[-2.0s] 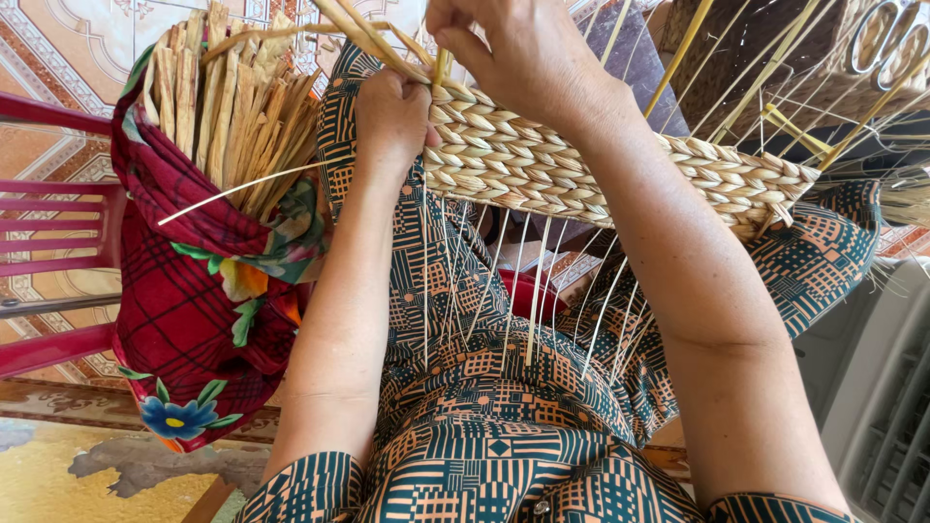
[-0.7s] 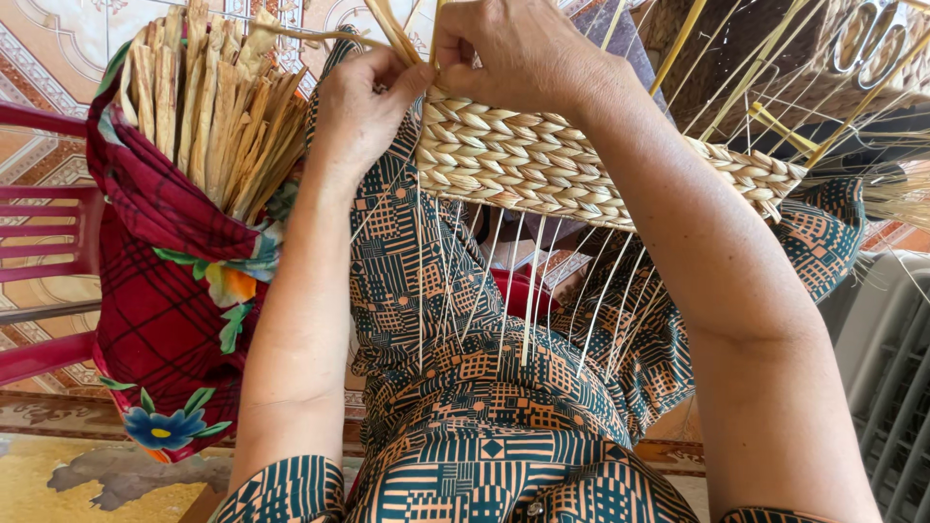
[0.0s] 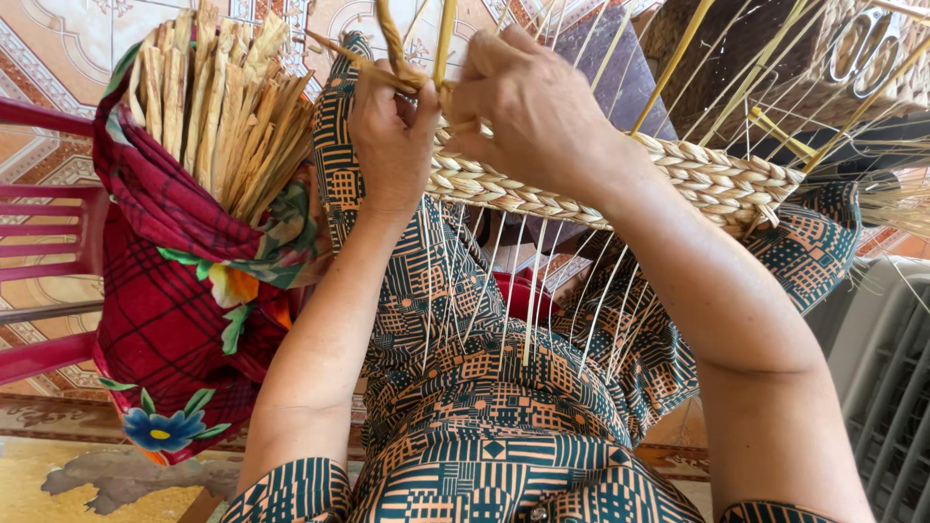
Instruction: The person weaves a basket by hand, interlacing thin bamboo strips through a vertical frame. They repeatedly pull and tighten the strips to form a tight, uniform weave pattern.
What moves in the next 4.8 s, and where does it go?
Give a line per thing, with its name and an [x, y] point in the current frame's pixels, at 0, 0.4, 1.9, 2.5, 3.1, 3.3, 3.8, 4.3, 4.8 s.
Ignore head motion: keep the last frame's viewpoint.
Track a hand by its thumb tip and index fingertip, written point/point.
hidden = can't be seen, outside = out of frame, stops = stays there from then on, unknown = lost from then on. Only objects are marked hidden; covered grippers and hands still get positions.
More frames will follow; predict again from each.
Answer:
dried tan weaving strand: [381, 70] [467, 108] [488, 188] [490, 223] [491, 206] [490, 140] [596, 56] [622, 99] [637, 135]
short dried tan weaving strand: [389, 32] [437, 60] [497, 59] [551, 79] [529, 109] [527, 112] [487, 107] [515, 145] [508, 136]
left hand: [431, 73]/[422, 72] [430, 79]/[417, 81] [450, 86]/[447, 74] [467, 89]/[473, 82] [449, 73]/[455, 66] [473, 108]/[481, 98] [466, 90]/[461, 79] [484, 85]/[483, 84] [457, 28]/[461, 15]
right hand: [466, 131]/[489, 118] [485, 144]/[491, 135] [489, 62]/[490, 63] [510, 119]/[536, 89] [481, 175]/[508, 147] [493, 150]/[494, 140] [505, 64]/[498, 50] [636, 93]/[638, 47] [566, 138]/[586, 123]

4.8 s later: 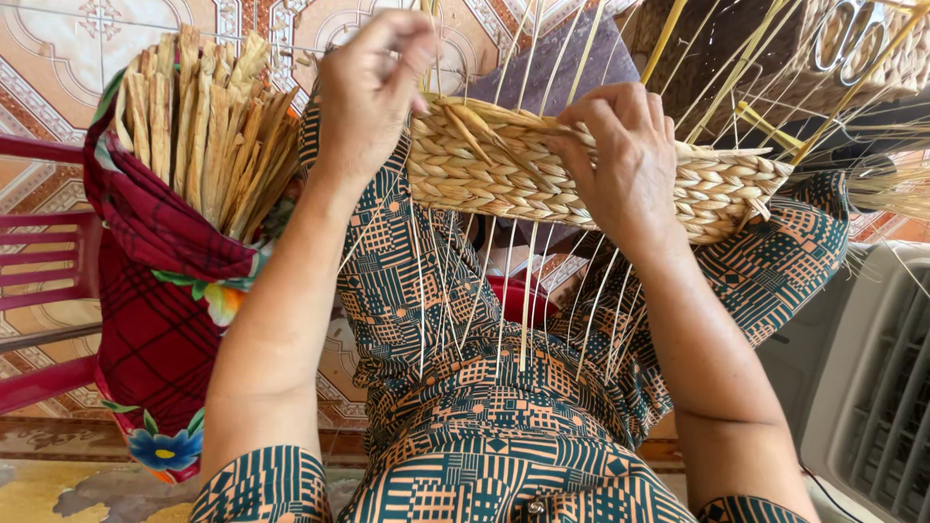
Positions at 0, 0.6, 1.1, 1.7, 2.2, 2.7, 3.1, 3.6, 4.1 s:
dried tan weaving strand: [625, 134] [635, 140] [487, 130] [565, 179] [543, 185] [525, 171] [498, 148] [498, 140] [548, 197]
short dried tan weaving strand: [497, 141] [505, 98] [524, 62] [535, 113] [521, 115] [519, 118] [511, 130] [497, 109] [509, 109]
left hand: [438, 37]/[442, 24] [509, 97]/[490, 97] [484, 87]/[480, 79] [491, 105]/[505, 98] [496, 60]/[497, 76] [499, 79]/[490, 89] [496, 86]/[490, 93] [495, 73]/[500, 84] [182, 38]/[176, 40]
right hand: [555, 140]/[574, 124] [523, 119]/[526, 113] [532, 88]/[519, 97] [534, 113]/[550, 86] [544, 129]/[568, 138] [548, 138]/[574, 147] [512, 138]/[527, 104] [521, 121]/[533, 122] [674, 148]/[674, 132]

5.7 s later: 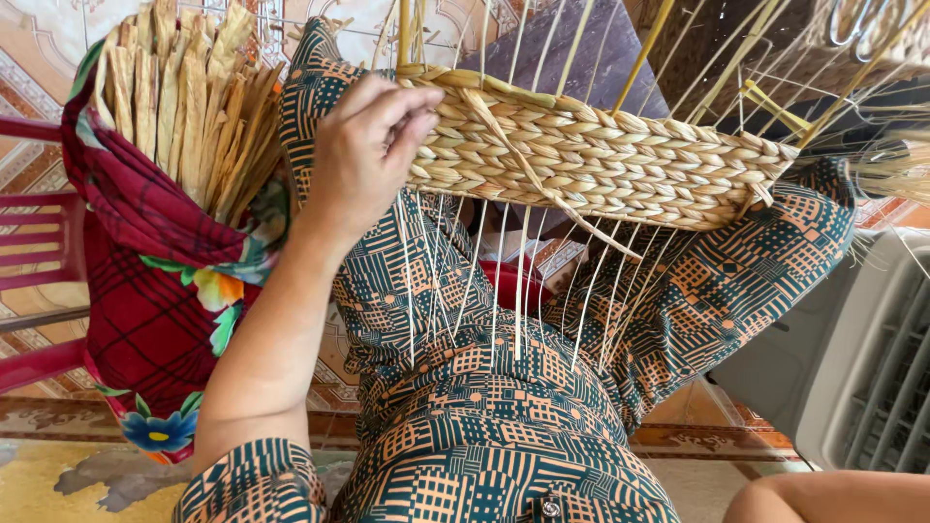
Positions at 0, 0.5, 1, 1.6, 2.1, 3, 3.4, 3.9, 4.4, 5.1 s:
dried tan weaving strand: [541, 182] [532, 176] [519, 171] [507, 114] [600, 69] [608, 123] [631, 124] [560, 181] [562, 186] [556, 181]
short dried tan weaving strand: [501, 89] [511, 86] [484, 82] [530, 90] hidden hidden hidden hidden hidden hidden
long pale dried weaving strand: hidden [728, 185] [693, 154] [682, 163] [686, 168] [633, 187] [676, 172] [660, 125] [703, 146] [705, 143]
left hand: [437, 120]/[435, 98] [476, 83]/[470, 75] [465, 120]/[476, 65] [480, 82]/[490, 79] [493, 75]/[491, 65] [500, 60]/[505, 60] [499, 93]/[508, 51] [512, 94]/[517, 65] [541, 90]/[537, 79] [495, 72]/[492, 55]
right hand: [903, 250]/[900, 257] [543, 117]/[555, 109] [486, 92]/[494, 78] [530, 128]/[530, 127] [522, 64]/[522, 32] [593, 122]/[606, 109] [554, 129]/[552, 102] [548, 77]/[548, 48] [607, 116]/[598, 94] [586, 128]/[599, 119]

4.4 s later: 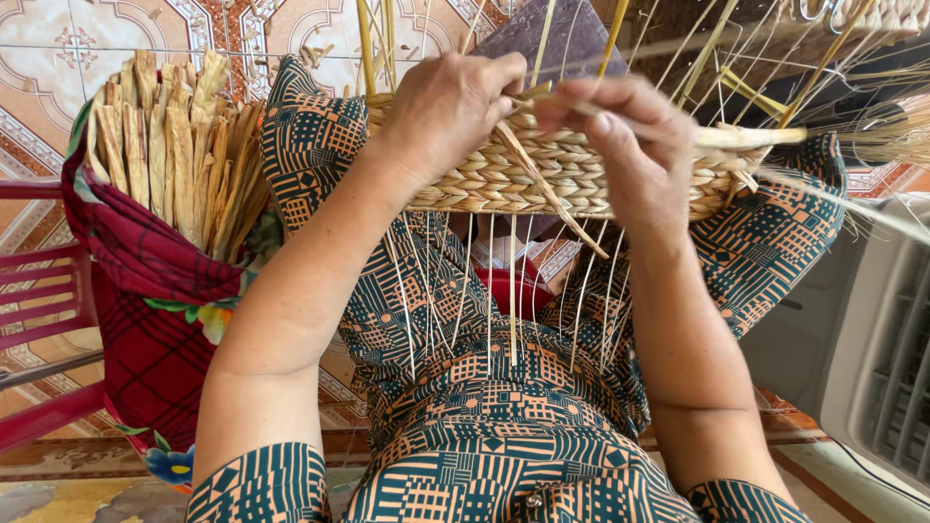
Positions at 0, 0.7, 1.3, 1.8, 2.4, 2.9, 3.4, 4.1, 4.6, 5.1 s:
dried tan weaving strand: [549, 189] [542, 184] [615, 50] [627, 69] [629, 127] [608, 116] [561, 123] [546, 131] [536, 136] [645, 53]
long pale dried weaving strand: [683, 137] [686, 132] [679, 137] [634, 195] [615, 182] [668, 127] [682, 93] [665, 134] [685, 126] [675, 142]
left hand: [519, 96]/[513, 86] [469, 85]/[465, 68] [519, 93]/[512, 88] [518, 100]/[513, 103] [505, 76]/[513, 61] [556, 105]/[541, 103] [527, 99]/[530, 95] [547, 63]/[555, 68] [552, 80]/[544, 65] [567, 98]/[556, 102]
right hand: [580, 118]/[569, 97] [566, 129]/[579, 119] [540, 116]/[540, 112] [617, 96]/[588, 99] [596, 126]/[619, 125] [629, 106]/[631, 98] [594, 47]/[590, 50] [631, 127]/[659, 122] [549, 153]/[560, 152] [818, 81]/[846, 41]

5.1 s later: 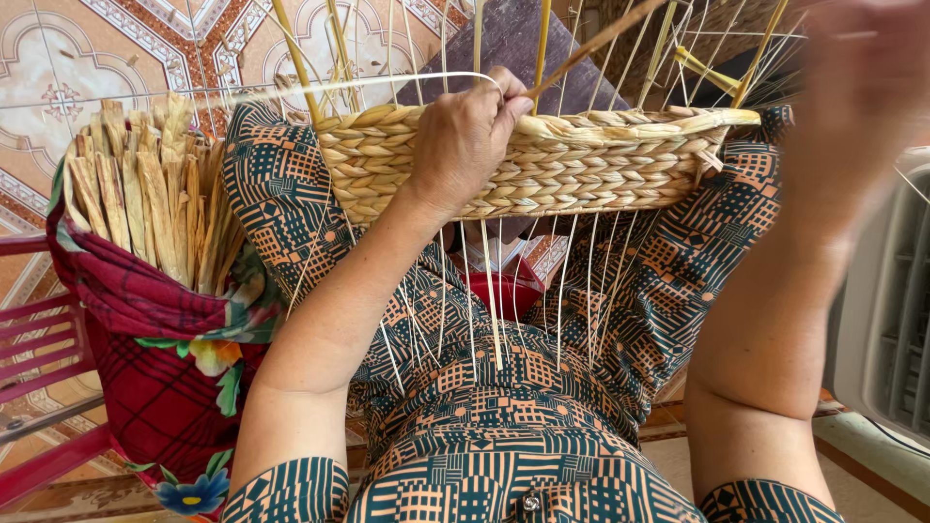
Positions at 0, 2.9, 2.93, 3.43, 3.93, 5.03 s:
dried tan weaving strand: [596, 44] hidden hidden [637, 91] stops
long pale dried weaving strand: [639, 128] [632, 167] [632, 167] [632, 167] [626, 150] [632, 137]
long golden dried weaving strand: hidden [472, 161] [481, 177] [601, 199] hidden [685, 141]
left hand: [531, 96]/[521, 101] [572, 129]/[572, 98] [596, 143]/[598, 111] [629, 206]/[625, 169] [504, 99]/[502, 105] [499, 84]/[506, 105]
right hand: [774, 51]/[795, 8] [842, 254]/[884, 182] [851, 257]/[894, 184] [801, 188]/[798, 181] unknown

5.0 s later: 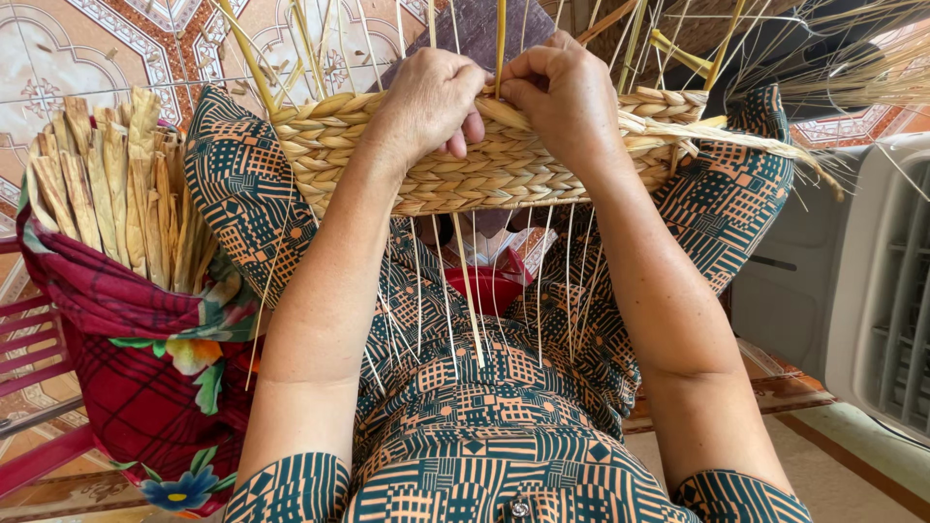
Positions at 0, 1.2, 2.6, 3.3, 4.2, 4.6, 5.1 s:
dried tan weaving strand: [607, 22] [607, 22] [607, 22] hidden [580, 57] [556, 85] [568, 47]
long pale dried weaving strand: [610, 128] [588, 130] [592, 106] [624, 98] [609, 108] [589, 119] [563, 134]
long golden dried weaving strand: [668, 131] [632, 16] [607, 199] [700, 51] [741, 71] [748, 96] [672, 49]
left hand: [477, 74]/[486, 95] [514, 89]/[508, 84] [512, 83]/[520, 87] [544, 89]/[530, 92] [533, 96]/[527, 96] [526, 108]/[522, 96] [531, 94]/[527, 93]
right hand: [507, 87]/[509, 75] [669, 117]/[697, 52] [659, 117]/[680, 92] [634, 90]/[647, 49] [847, 42]/[854, 30] [670, 96]/[655, 82] [654, 100]/[632, 94]

